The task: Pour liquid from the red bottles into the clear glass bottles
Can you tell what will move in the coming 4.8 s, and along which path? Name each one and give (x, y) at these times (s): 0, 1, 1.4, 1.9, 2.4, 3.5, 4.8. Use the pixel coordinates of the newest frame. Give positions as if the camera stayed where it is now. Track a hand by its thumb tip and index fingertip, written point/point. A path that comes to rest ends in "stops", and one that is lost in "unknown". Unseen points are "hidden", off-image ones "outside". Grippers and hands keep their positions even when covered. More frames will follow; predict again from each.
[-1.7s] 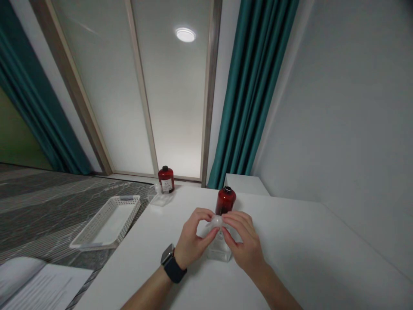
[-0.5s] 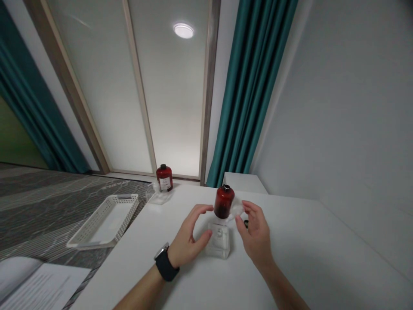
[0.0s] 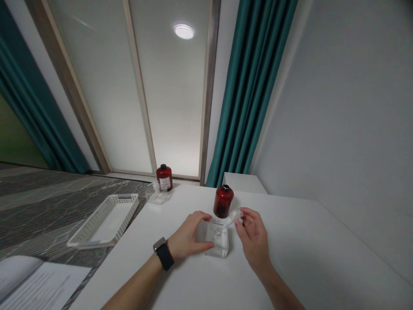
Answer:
translucent white pump cap: (235, 216) (218, 230) stops
right hand: (238, 221)/(240, 211) (223, 235)/(219, 227) (224, 235)/(219, 227) (224, 233)/(220, 228) (216, 235)/(222, 208) (222, 237)/(224, 209) (219, 235)/(221, 212)

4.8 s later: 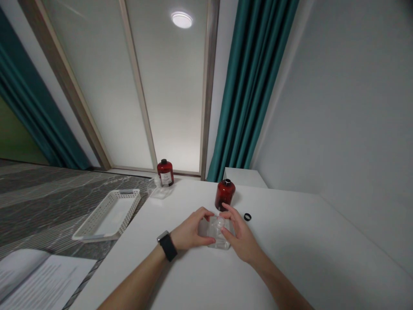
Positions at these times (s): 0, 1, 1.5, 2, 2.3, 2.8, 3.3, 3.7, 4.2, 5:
left hand: (214, 242)/(216, 218) (218, 242)/(215, 219) (219, 238)/(213, 225) (217, 236)/(220, 211) (220, 243)/(221, 212) (219, 242)/(217, 216) stops
right hand: (221, 227)/(222, 205) (221, 224)/(224, 205) (226, 221)/(228, 202) (225, 223)/(224, 205) (225, 227)/(221, 210) (223, 227)/(220, 209) (222, 231)/(216, 217) (227, 229)/(219, 219) (225, 234)/(221, 221) (223, 227)/(220, 210)

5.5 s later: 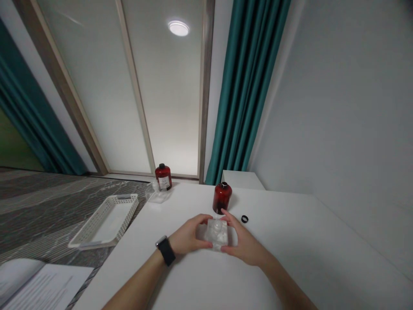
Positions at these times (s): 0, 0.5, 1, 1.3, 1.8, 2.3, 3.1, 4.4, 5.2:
clear square glass bottle: (217, 234) (230, 238) (269, 232) (288, 232) (296, 230) (296, 223) (314, 200) (313, 195) (313, 194)
translucent white pump cap: (217, 226) (231, 231) (272, 225) (292, 225) (299, 225) (299, 219) (317, 196) (316, 191) (316, 190)
left hand: (211, 249)/(214, 220) (225, 253)/(225, 224) (266, 246)/(264, 220) (284, 243)/(282, 219) (291, 242)/(289, 216) (287, 239)/(292, 226) (301, 229)/(303, 219) (310, 202)/(303, 193) (306, 203)/(300, 191)
right hand: (224, 250)/(222, 210) (239, 253)/(235, 213) (279, 248)/(276, 212) (298, 246)/(298, 214) (320, 255)/(312, 236) (303, 258)/(290, 228) (324, 222)/(313, 201) (326, 211)/(324, 202) (323, 209)/(324, 200)

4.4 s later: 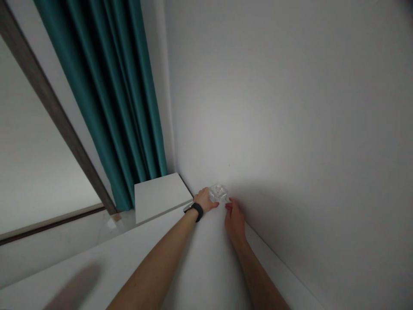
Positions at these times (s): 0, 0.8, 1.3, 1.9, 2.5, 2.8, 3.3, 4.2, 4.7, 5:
left hand: (218, 205)/(212, 194) (216, 205)/(210, 192) (215, 205)/(208, 188) (203, 222)/(201, 211) (160, 267)/(163, 244) (76, 309)/(86, 271) outside outside unknown
right hand: (230, 211)/(228, 199) (227, 211)/(227, 198) (225, 210)/(223, 198) (228, 211)/(223, 201) (189, 236)/(182, 221) (154, 254)/(146, 239) outside/(84, 308) outside outside outside

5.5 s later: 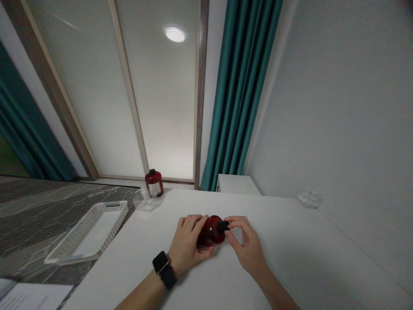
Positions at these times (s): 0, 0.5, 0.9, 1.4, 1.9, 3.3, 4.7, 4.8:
small black screw cap: (225, 226) (222, 228) (221, 225) (220, 224) (220, 226) (222, 230) (202, 202) (202, 201)
left hand: (208, 244)/(210, 218) (204, 248)/(210, 218) (205, 246)/(209, 216) (205, 246)/(209, 215) (205, 247)/(210, 217) (204, 238)/(211, 217) (204, 227)/(202, 208) (202, 227)/(203, 210)
right hand: (228, 230)/(227, 229) (227, 233)/(222, 231) (226, 231)/(221, 223) (231, 229)/(223, 224) (228, 233)/(223, 218) (225, 235)/(220, 229) (218, 240)/(216, 223) (216, 243)/(216, 221)

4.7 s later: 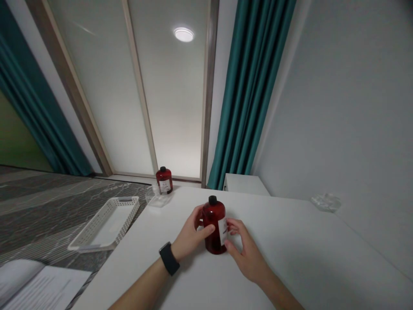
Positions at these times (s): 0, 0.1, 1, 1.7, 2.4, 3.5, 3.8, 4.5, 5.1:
red bottle with white label: (215, 227) (216, 227) (223, 227) (223, 230) (226, 232) (211, 189) stops
small black screw cap: (212, 200) (212, 199) (217, 219) (211, 222) (226, 204) (213, 176) stops
clear square glass bottle: (159, 200) (159, 200) (159, 200) (159, 200) (159, 200) (159, 200) (159, 200) (159, 200) (158, 221)
left hand: (215, 224)/(212, 206) (214, 224)/(213, 208) (215, 228)/(215, 213) (213, 223)/(214, 217) (219, 231)/(218, 209) (187, 226)/(194, 224) (187, 229)/(193, 232) (162, 198)/(144, 191) (147, 231)/(143, 217)
right hand: (229, 239)/(226, 221) (227, 241)/(226, 219) (225, 243)/(228, 216) (225, 245)/(223, 216) (229, 231)/(233, 211) (209, 192)/(216, 177) unknown

